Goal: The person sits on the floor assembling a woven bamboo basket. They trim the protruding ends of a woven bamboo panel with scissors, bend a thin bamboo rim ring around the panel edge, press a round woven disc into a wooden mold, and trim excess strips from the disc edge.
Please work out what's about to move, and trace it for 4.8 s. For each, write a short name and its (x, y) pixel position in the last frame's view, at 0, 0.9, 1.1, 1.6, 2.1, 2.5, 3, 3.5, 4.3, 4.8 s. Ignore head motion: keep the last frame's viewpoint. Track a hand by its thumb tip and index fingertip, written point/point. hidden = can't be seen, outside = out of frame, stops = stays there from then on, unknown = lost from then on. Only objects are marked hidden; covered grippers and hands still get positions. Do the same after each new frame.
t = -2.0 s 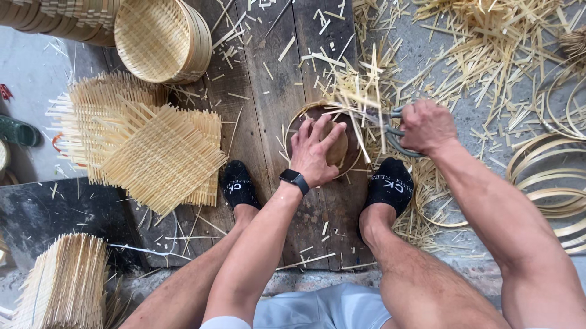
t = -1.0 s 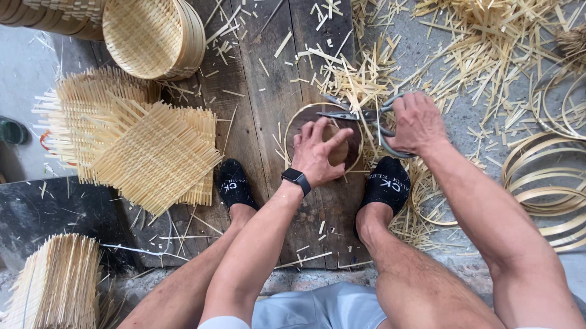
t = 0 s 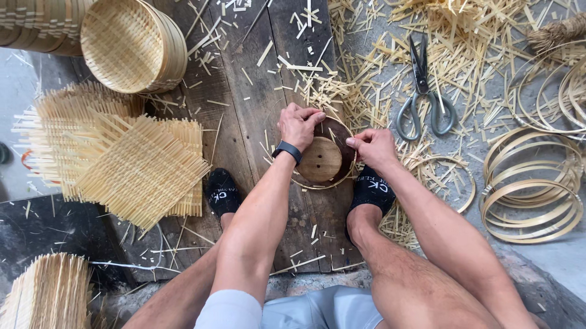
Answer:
round dark wooden mold: (320, 154) (316, 146) (318, 145) (313, 139) (324, 145) (369, 140) (308, 126) (309, 120) hidden hidden
shallow round woven bamboo basket: (319, 152) (316, 147) (317, 147) (309, 143) (297, 143) (261, 67) (118, 40) stops
woven bamboo panel: (144, 171) (144, 171) (144, 171) (144, 171) (144, 171) (144, 171) (144, 171) (145, 161) (293, 138) (302, 137)
left hand: (326, 112)/(320, 109) (297, 164)/(297, 163) (301, 163)/(303, 162) (303, 165)/(303, 162) (276, 135)/(280, 127) (237, 101)/(239, 98) (281, 134)/(272, 122) (185, 183)/(152, 151) (312, 181)/(314, 161) (268, 147)/(262, 139)
right hand: (349, 140)/(352, 141) (346, 157)/(345, 159) (346, 155)/(348, 159) (339, 157)/(339, 156) (339, 152)/(334, 130) (395, 148)/(373, 133) (340, 127)/(330, 132) (341, 144)/(337, 151) (343, 124)/(344, 119) (344, 132)/(347, 124)

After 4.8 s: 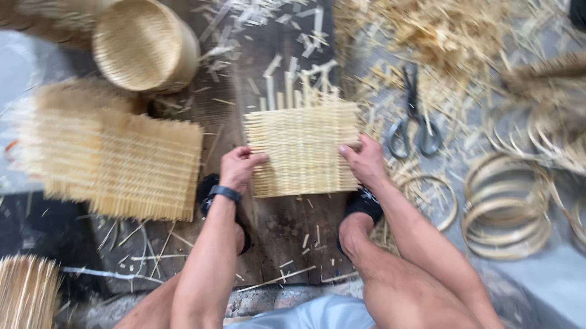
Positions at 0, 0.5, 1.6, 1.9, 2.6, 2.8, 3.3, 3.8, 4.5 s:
thin bamboo rim ring: (427, 203) (427, 203) (351, 240) (343, 213) (321, 184) (323, 189) (311, 157) (307, 143) (311, 132)
left hand: (265, 158)/(259, 150) (253, 151)/(238, 138) (289, 138)/(296, 192) (287, 141)/(304, 176) (282, 137)/(285, 156) (290, 143)/(282, 159) (259, 133)/(270, 145) (269, 143)/(263, 138) (270, 133)/(266, 129)
right hand: (339, 148)/(342, 141) (449, 197)/(453, 196) (314, 194)/(305, 185) (307, 177)/(313, 154) (360, 133)/(358, 158) (349, 141)/(365, 164) (362, 125)/(356, 148) (342, 133)/(342, 124) (346, 122)/(348, 115)

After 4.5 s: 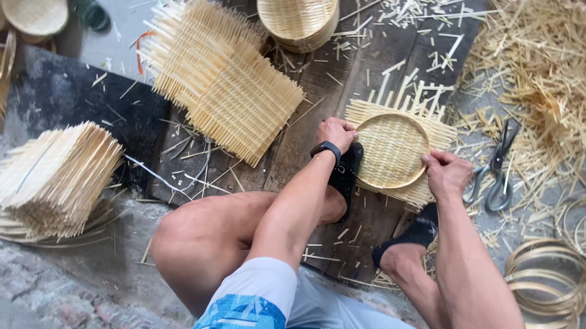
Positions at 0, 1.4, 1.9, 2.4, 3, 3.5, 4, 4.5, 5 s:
large scissors with gray-green handles: (494, 170) (494, 170) (494, 170) (494, 170) (491, 207) (423, 199) (436, 181) (441, 171) (430, 169)
round dark wooden mold: hidden hidden hidden (385, 153) (392, 161) (384, 168) (387, 162) (386, 161) (382, 161)
woven bamboo panel: (396, 152) (388, 150) (390, 154) (395, 155) (407, 161) (397, 168) (396, 163) stops
thin bamboo rim ring: (390, 151) (384, 166) (383, 157) (376, 150) (374, 162) (369, 168) (373, 163) (376, 164) (367, 162)
left hand: (355, 135)/(353, 129) (401, 118)/(400, 119) (403, 130)/(387, 111) (379, 193)/(386, 176) (407, 183)/(415, 149) (396, 188)/(381, 146) (398, 186)/(396, 147) (382, 186)/(407, 153) (390, 185)/(389, 141)
right hand: (427, 156)/(432, 152) (407, 122)/(409, 119) (466, 136)/(462, 134) (476, 188)/(501, 182) (453, 209)/(461, 217) (401, 205)/(407, 217) (435, 194)/(452, 192) (437, 184)/(461, 179) (429, 184)/(453, 179)

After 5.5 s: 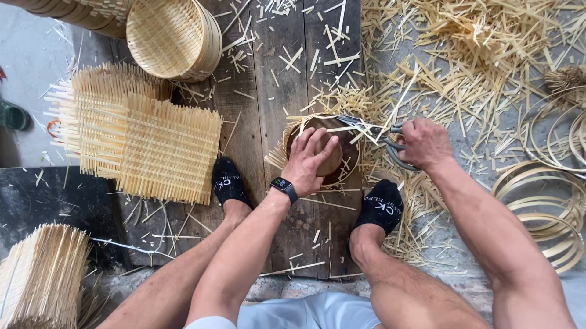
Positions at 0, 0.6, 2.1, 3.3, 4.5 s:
large scissors with gray-green handles: (382, 134) (374, 134) (373, 134) (421, 111) (421, 111)
round dark wooden mold: (320, 151) (326, 150) (325, 155) (336, 155) (330, 151)
woven bamboo panel: (319, 151) (326, 149) (323, 154) (330, 155) (323, 154)
left hand: (320, 176)/(337, 137) (338, 171)/(324, 128) (340, 178)/(341, 134) (334, 115)/(329, 117) (317, 168)/(315, 163)
right hand: (396, 140)/(406, 134) (392, 142)/(407, 134) (397, 139)/(404, 134) (363, 140)/(367, 140) (360, 160)/(360, 162)

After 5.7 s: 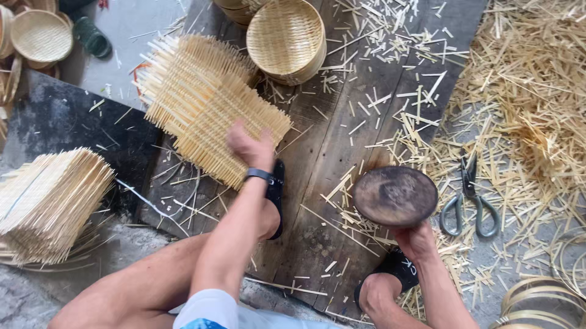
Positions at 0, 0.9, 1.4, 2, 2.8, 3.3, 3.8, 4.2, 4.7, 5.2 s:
woven bamboo panel: (233, 131) (372, 188) (376, 196) stops
thin bamboo rim ring: hidden hidden hidden outside outside outside (429, 301) (407, 304) (393, 240) (379, 211)
bunch of bamboo rings: (540, 306) (540, 306) (540, 306) (540, 306) outside outside stops
left hand: (266, 126)/(239, 115) (330, 165)/(314, 151) (336, 173)/(325, 161) (287, 161)/(268, 144) (298, 160)/(283, 141) (419, 204)/(427, 193) (403, 200)/(420, 234) (395, 184)/(392, 228) (367, 168)/(368, 185) (351, 157)/(352, 165)
right hand: (412, 209)/(398, 199) (444, 209)/(415, 200) (397, 215)/(403, 208) outside outside outside/(516, 326) (424, 256)/(437, 245) (396, 239)/(399, 230) (463, 208)/(438, 219) (431, 216)/(429, 207)

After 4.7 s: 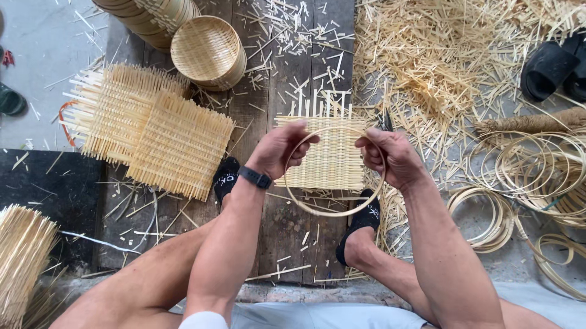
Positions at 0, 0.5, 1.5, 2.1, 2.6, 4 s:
large scissors with gray-green handles: (387, 126) (387, 126) (387, 126) (387, 126) (387, 126) (386, 154)
thin bamboo rim ring: (334, 172) (321, 162) (317, 158) (317, 162) (323, 161) (320, 156)
left hand: (298, 124)/(303, 138) (287, 126)/(290, 134) (285, 159)/(281, 152) (285, 153)/(281, 152) (317, 132)/(318, 132) (330, 167)/(304, 140)
right hand: (374, 131)/(362, 147) (360, 153)/(358, 149) (349, 153)/(350, 150) (342, 158)/(349, 146) (300, 194)/(302, 161) (385, 177)/(401, 164)

